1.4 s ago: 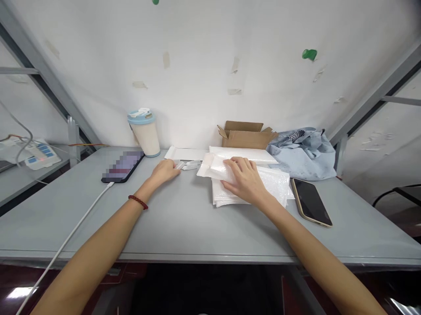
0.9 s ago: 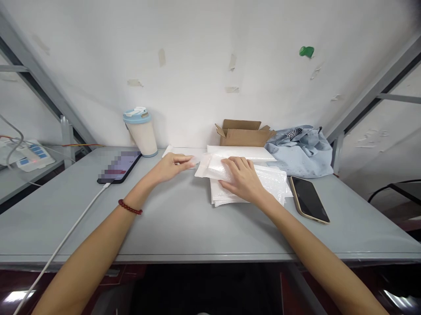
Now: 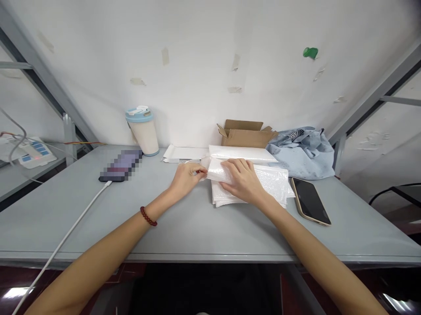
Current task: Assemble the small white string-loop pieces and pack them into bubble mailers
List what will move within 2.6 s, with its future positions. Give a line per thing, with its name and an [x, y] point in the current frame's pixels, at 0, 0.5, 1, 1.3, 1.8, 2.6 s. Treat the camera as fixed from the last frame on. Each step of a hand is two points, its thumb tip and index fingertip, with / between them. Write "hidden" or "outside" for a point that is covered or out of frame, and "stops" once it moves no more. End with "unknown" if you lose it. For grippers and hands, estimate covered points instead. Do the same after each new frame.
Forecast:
small white string-loop piece: hidden hidden [176, 160] [196, 164] [203, 168] hidden
left hand: [204, 173]/[209, 175] [185, 158]/[189, 158] [178, 161]/[177, 159] [198, 166]/[194, 166] [207, 169]/[210, 167] [209, 180]/[213, 184]

